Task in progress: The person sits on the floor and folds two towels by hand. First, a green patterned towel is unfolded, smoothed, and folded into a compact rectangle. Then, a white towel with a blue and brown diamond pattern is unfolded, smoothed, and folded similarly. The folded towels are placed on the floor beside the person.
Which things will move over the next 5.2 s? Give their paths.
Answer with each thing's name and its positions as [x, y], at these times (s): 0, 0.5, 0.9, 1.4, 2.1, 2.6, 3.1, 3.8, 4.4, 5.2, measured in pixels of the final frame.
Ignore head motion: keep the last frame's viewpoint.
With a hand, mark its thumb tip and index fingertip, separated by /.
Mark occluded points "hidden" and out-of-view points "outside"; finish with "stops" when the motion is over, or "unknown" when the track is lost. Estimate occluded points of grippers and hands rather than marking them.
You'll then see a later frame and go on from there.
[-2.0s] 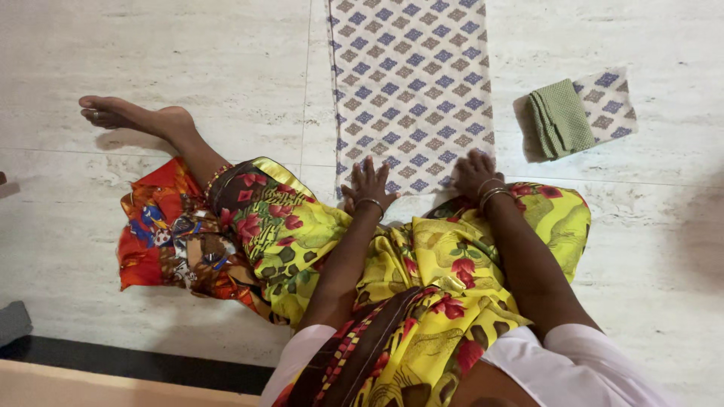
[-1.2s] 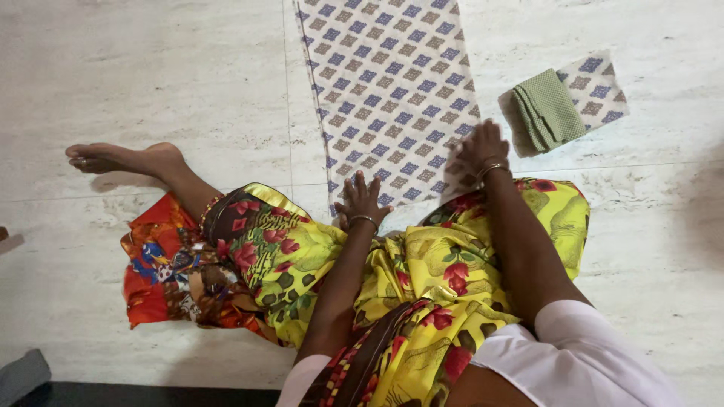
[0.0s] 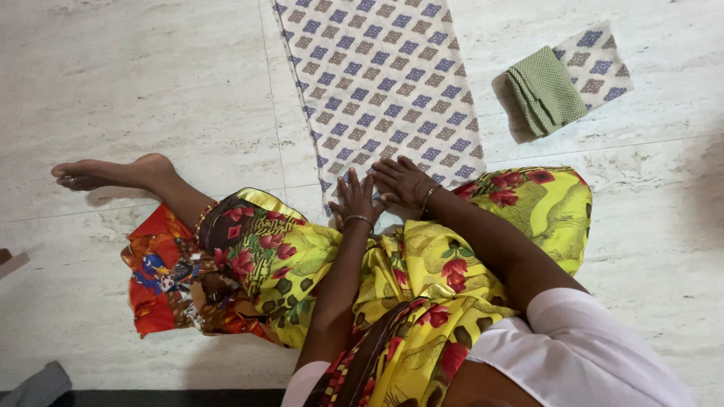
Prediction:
white towel with blue and brown diamonds: [374, 79] [374, 79] [374, 79] [374, 79] [365, 96] [348, 85] [340, 103] [356, 144] outside [345, 103]
left hand: [387, 205]/[370, 173] [386, 205]/[370, 172] [387, 207]/[369, 173] [384, 205]/[367, 169] [401, 196]/[394, 173] [356, 195]/[356, 171] [312, 201]/[313, 194] [247, 204]/[239, 189] [172, 96]/[175, 88] [333, 157]/[325, 146]
right hand: [384, 196]/[374, 168] [411, 152]/[414, 130] [376, 166]/[372, 141] [452, 148]/[455, 129] [420, 162]/[417, 147] [435, 139]/[437, 127] [427, 139]/[427, 107] [506, 41]/[499, 32] outside [428, 121]/[428, 109]

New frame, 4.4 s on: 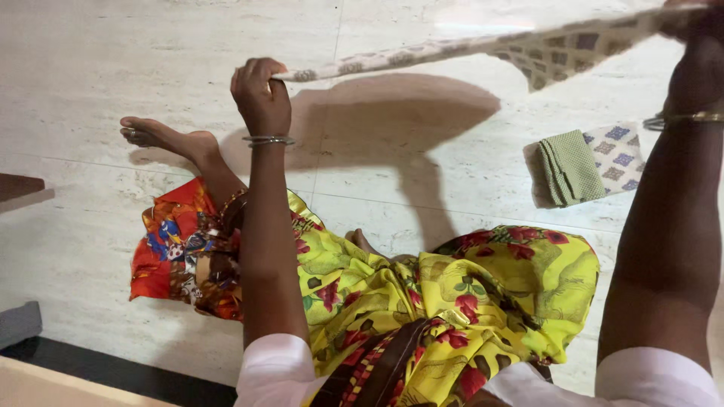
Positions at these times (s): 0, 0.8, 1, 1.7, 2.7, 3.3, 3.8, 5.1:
white towel with blue and brown diamonds: [503, 47] [417, 122] stops
left hand: [271, 79]/[278, 73] [372, 170]/[367, 159] [397, 178]/[388, 157] [400, 184]/[385, 161] [387, 177]/[377, 155] [388, 174]/[378, 153] [389, 171]/[377, 150] [388, 159]/[377, 138]
right hand: [656, 40]/[646, 27] [466, 160]/[467, 149] [409, 182]/[410, 162] [445, 165]/[455, 139] [459, 140]/[477, 117] [399, 136]/[401, 110] [450, 144]/[465, 121] [455, 144]/[473, 121]

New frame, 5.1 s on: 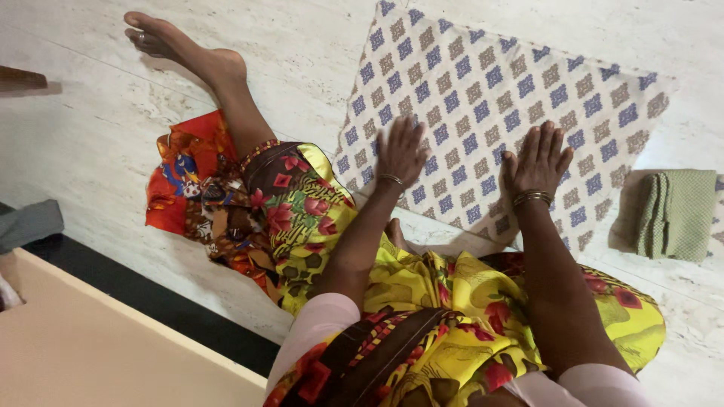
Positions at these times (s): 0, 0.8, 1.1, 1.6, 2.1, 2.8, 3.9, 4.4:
white towel with blue and brown diamonds: [494, 127] [494, 127] [494, 127] [494, 127] [494, 127] [494, 127] [478, 164] [495, 166]
left hand: [425, 149]/[418, 121] [416, 149]/[411, 122] [395, 142]/[383, 115] [410, 147]/[400, 120] [409, 145]/[399, 119] [353, 174]/[328, 160] [402, 160]/[396, 134] [461, 184]/[473, 156]
right hand: [510, 151]/[538, 126] [510, 151]/[538, 128] [509, 153]/[537, 129] [417, 148]/[426, 117] [590, 131]/[627, 112] [549, 217]/[562, 216] [520, 194]/[531, 171] [492, 187]/[498, 169]

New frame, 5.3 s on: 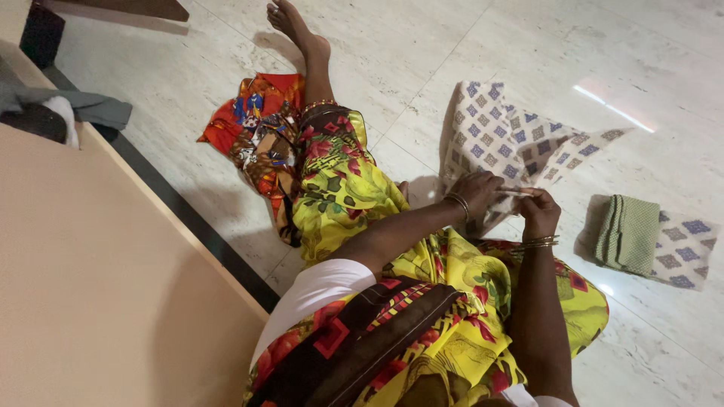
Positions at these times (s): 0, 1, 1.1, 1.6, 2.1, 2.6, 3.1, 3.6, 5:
white towel with blue and brown diamonds: [518, 149] [533, 192] [532, 191] [531, 166] [560, 115] [501, 164] [503, 157] [501, 156] [498, 168]
left hand: [489, 196]/[500, 184] [455, 141]/[469, 126] [462, 126]/[479, 108] [471, 85]/[488, 69] [464, 102]/[476, 87] [428, 179]/[432, 170] [488, 220]/[498, 208] [489, 221]/[491, 221] [425, 190]/[414, 171]
right hand: [524, 198]/[524, 190] [612, 201]/[622, 193] [620, 204]/[632, 197] [645, 162]/[654, 152] [638, 161]/[646, 152] [504, 227]/[504, 222] [494, 233]/[497, 231] [498, 232]/[499, 226] [490, 235]/[495, 235]

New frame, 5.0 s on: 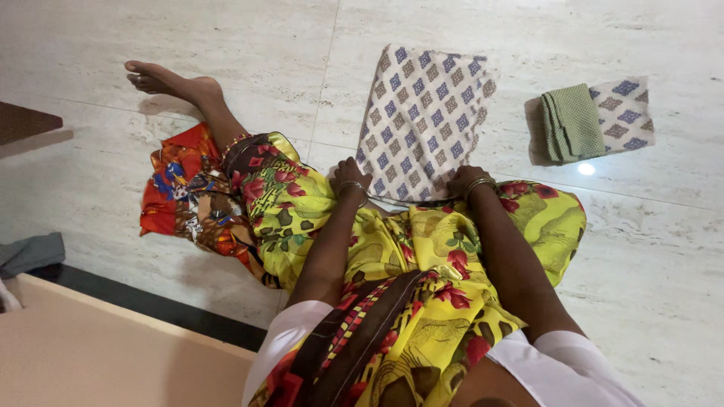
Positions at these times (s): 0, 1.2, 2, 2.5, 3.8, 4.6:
white towel with blue and brown diamonds: [424, 124] [425, 116] [428, 114] stops
left hand: [370, 175]/[352, 162] [410, 209]/[424, 199] [420, 193]/[413, 152] [400, 194]/[408, 157] [417, 157]/[411, 132] [411, 105]/[400, 82]
right hand: [449, 188]/[454, 186] [425, 172]/[424, 155] [486, 128]/[500, 118] [516, 126]/[520, 123] [425, 127]/[428, 97] [485, 100]/[512, 79]

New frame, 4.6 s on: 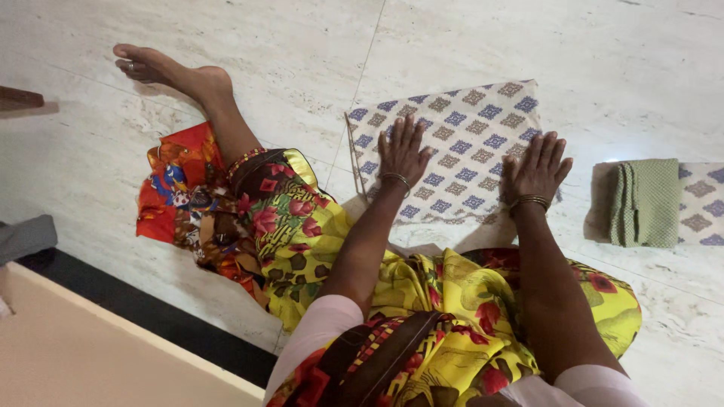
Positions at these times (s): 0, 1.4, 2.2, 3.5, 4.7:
white towel with blue and brown diamonds: [448, 153] [439, 149] [436, 151] [435, 162] [374, 215]
left hand: [428, 148]/[419, 121] [390, 172]/[392, 168] [370, 200]/[376, 185] [382, 199]/[385, 181] [339, 220]/[340, 206]
right hand: [508, 157]/[540, 136] [403, 224]/[398, 195] [402, 219]/[402, 193] [391, 228]/[388, 196] [427, 207]/[426, 194]

